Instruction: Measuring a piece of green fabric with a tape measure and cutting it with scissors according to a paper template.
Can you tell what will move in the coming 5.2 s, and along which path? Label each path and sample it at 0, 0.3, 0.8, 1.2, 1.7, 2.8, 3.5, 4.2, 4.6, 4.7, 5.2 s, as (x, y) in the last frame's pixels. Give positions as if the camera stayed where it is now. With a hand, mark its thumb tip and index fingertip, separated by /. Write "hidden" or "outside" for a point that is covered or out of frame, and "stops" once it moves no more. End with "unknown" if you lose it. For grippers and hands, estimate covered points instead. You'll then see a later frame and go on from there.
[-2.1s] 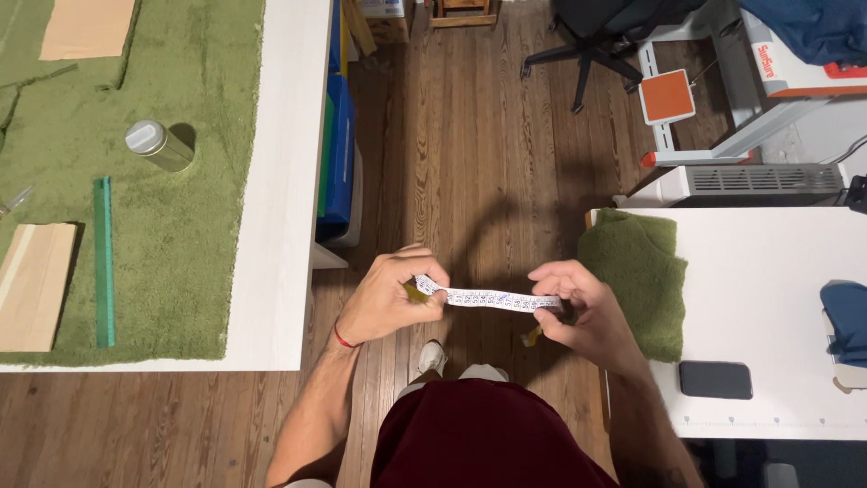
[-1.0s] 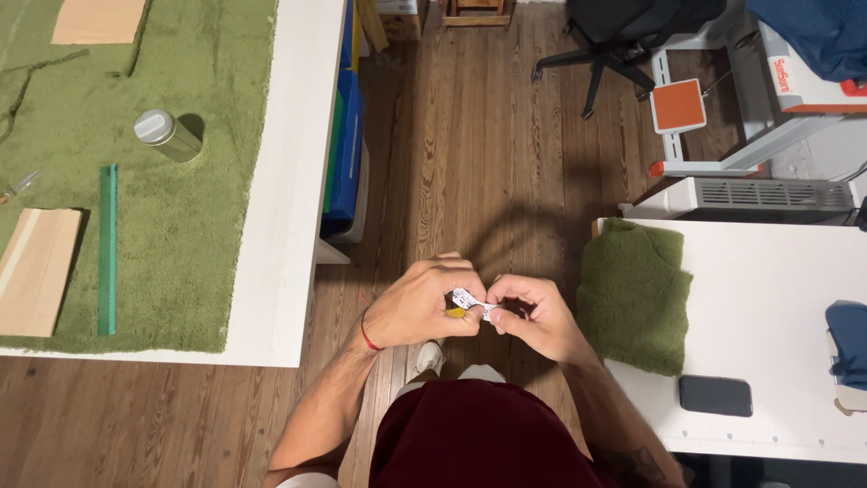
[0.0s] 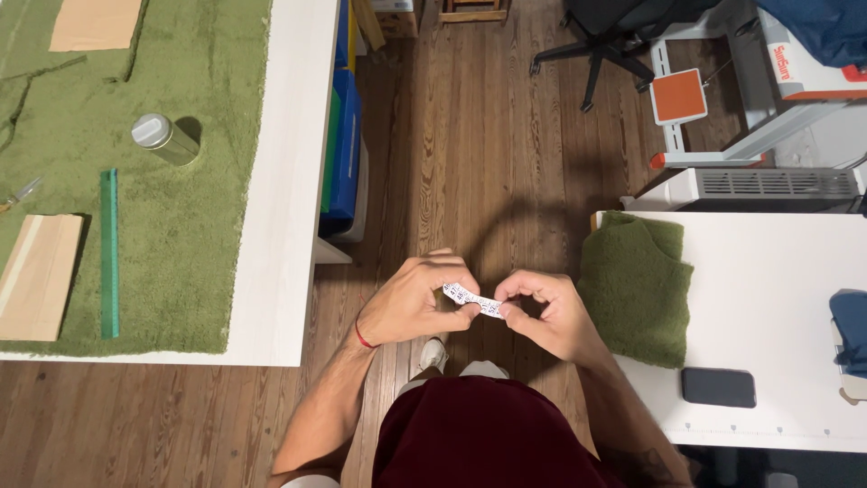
white and yellow tape measure: (477, 302) (477, 303) (480, 305) (478, 305) (475, 303) (469, 300) (463, 300) (458, 296) (459, 286) (466, 284) (479, 301)
left hand: (472, 315)/(468, 301) (471, 316)/(468, 302) (465, 312)/(461, 301) (462, 312)/(458, 301) (454, 310)/(447, 300) (439, 306)/(434, 297) (430, 300)/(425, 294) (416, 297)/(412, 289) (420, 282)/(420, 271) (431, 272)/(432, 244) (483, 318)/(476, 304)

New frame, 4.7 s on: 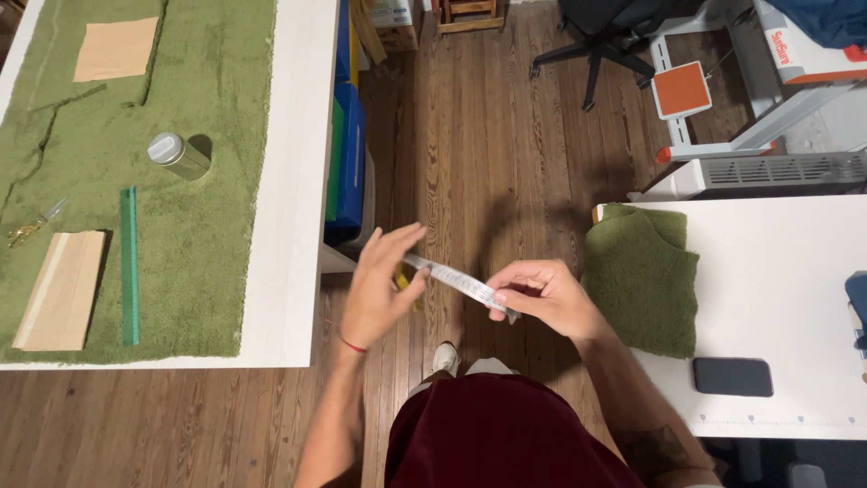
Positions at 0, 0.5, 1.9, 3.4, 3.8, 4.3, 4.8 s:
white and yellow tape measure: (463, 283) (477, 299) (138, 429) (12, 304) outside outside outside
left hand: (428, 273)/(427, 245) (480, 316)/(473, 302) outside/(96, 438) outside outside outside outside
right hand: (498, 300)/(488, 296) (497, 302)/(494, 288) (285, 397)/(254, 344) (93, 281)/(86, 274) outside outside outside

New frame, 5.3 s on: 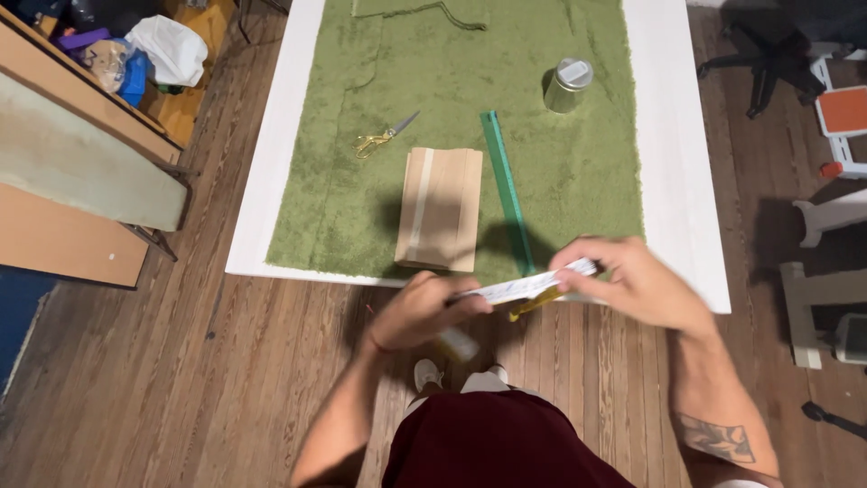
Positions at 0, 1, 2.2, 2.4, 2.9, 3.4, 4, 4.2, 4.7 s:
white and yellow tape measure: (522, 287) outside outside outside outside outside outside outside outside
left hand: (481, 300)/(477, 301) outside outside outside outside outside outside outside outside
right hand: (566, 281)/(553, 277) outside outside outside outside outside outside outside outside

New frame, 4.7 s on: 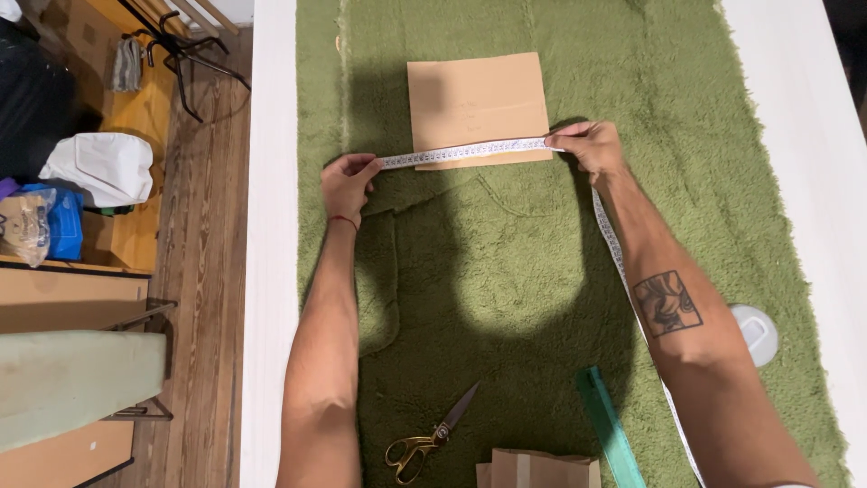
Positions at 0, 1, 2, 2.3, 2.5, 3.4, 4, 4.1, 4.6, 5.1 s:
white and yellow tape measure: (538, 142) (539, 152) (539, 156) (538, 156) (540, 155) (541, 154) (544, 151) (546, 148) (602, 114) (638, 132)
left hand: (380, 162)/(375, 159) (379, 162)/(374, 159) (381, 166)/(376, 162) (383, 166)/(374, 160) (383, 163)/(374, 161) (384, 165)/(375, 152) (381, 161)/(372, 147) (381, 160)/(371, 140) (383, 146)/(379, 168) (398, 155)/(384, 153)
right hand: (550, 142)/(553, 138) (550, 150)/(559, 148) (549, 156)/(560, 150) (549, 156)/(559, 150) (550, 155)/(560, 148) (550, 154)/(561, 149) (554, 150)/(562, 148) (552, 149)/(561, 145) (618, 116)/(618, 117) (676, 126)/(692, 108)

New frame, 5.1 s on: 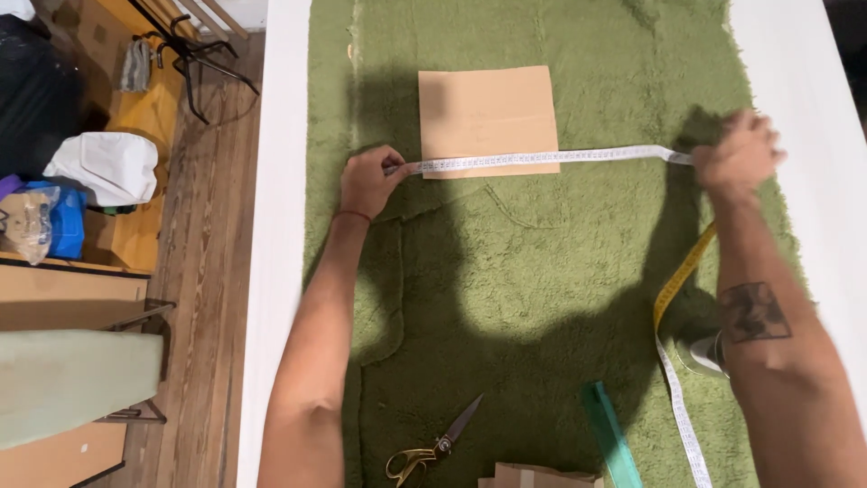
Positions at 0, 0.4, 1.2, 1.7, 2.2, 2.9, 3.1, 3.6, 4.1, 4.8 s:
white and yellow tape measure: (650, 152) (696, 151) (693, 146) (693, 144) (692, 142) (712, 184) stops
gold-handled scissors: (439, 447) (439, 447) (439, 447) (439, 447) (439, 447) (439, 447) (439, 447) (445, 457) (429, 445) outside
left hand: (414, 170)/(400, 167) (376, 164)/(375, 154) (387, 170)/(379, 158) (376, 170)/(372, 163) (380, 172)/(372, 162) (291, 231)/(285, 222) (313, 355)/(311, 350) (436, 408)/(434, 398) (440, 383)/(430, 376) outside
right hand: (690, 149)/(707, 131) (572, 162)/(577, 153) (586, 161)/(577, 157) (585, 161)/(578, 155) (578, 164)/(580, 156) (645, 210)/(648, 200) (655, 362)/(654, 355) outside outside outside

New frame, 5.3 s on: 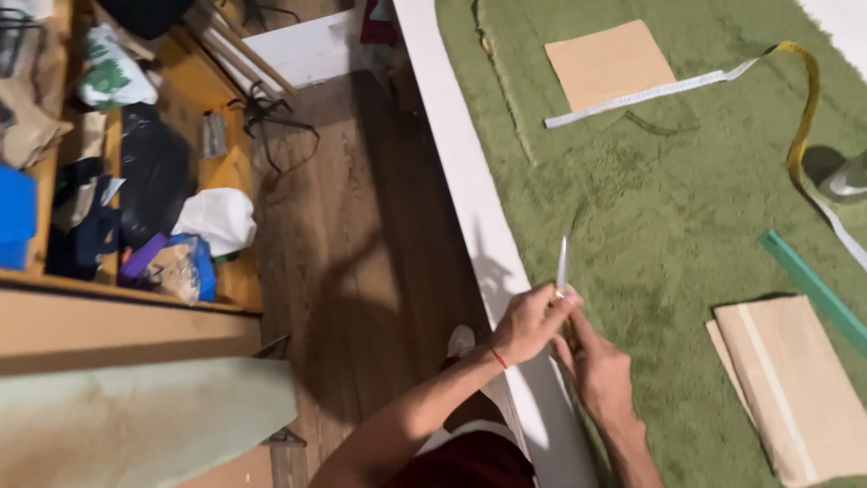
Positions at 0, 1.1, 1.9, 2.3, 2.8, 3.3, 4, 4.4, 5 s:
gold-handled scissors: (559, 290) (566, 235) (533, 209) (539, 218) (516, 205) (516, 215) (494, 209) (497, 227) (490, 221)
left hand: (578, 307)/(574, 299) (528, 277)/(540, 258) (517, 258)/(518, 253) (509, 248)/(510, 242) (504, 244)/(506, 239) (503, 246)/(503, 242) (501, 251)/(503, 246) (485, 233)/(485, 215) (478, 242)/(479, 219)
right hand: (562, 338)/(572, 308) (584, 266)/(597, 281) (559, 235)/(576, 248) (572, 242)/(577, 255) (542, 231)/(560, 241) (541, 242)/(551, 258) (515, 239)/(510, 262) (513, 262)/(514, 283) (499, 260)/(501, 276)

